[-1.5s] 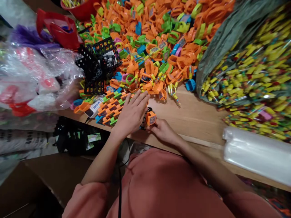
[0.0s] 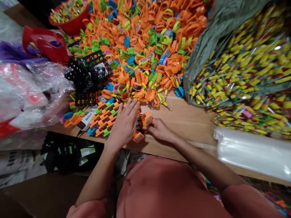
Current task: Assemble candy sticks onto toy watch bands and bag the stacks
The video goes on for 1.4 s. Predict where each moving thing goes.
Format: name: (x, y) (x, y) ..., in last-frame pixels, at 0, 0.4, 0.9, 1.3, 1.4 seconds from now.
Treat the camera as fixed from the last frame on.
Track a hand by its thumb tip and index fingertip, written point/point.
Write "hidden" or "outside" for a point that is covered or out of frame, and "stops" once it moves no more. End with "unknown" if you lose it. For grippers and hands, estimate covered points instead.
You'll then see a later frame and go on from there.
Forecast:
orange toy watch with candy stick: (147, 119) (142, 129) stops
yellow toy watch with candy stick: (161, 98) (161, 98) (161, 97) (152, 115) (149, 116)
right hand: (144, 127)/(144, 128) (147, 132)/(139, 134) (165, 106)/(165, 102) (149, 123)/(145, 121) (146, 125)/(142, 124)

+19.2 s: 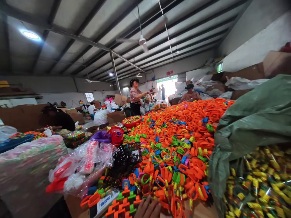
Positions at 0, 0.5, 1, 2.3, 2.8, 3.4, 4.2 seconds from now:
orange toy watch with candy stick: hidden hidden hidden (180, 215) (180, 215) (180, 215) outside

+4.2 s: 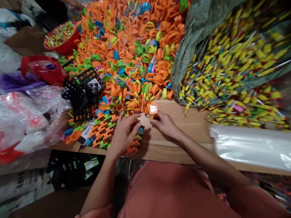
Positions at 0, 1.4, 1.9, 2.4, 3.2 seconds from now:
black rack stacked with toy watches: (108, 133) hidden hidden hidden (147, 121)
clear plastic bag: hidden hidden hidden (249, 141) (244, 138)

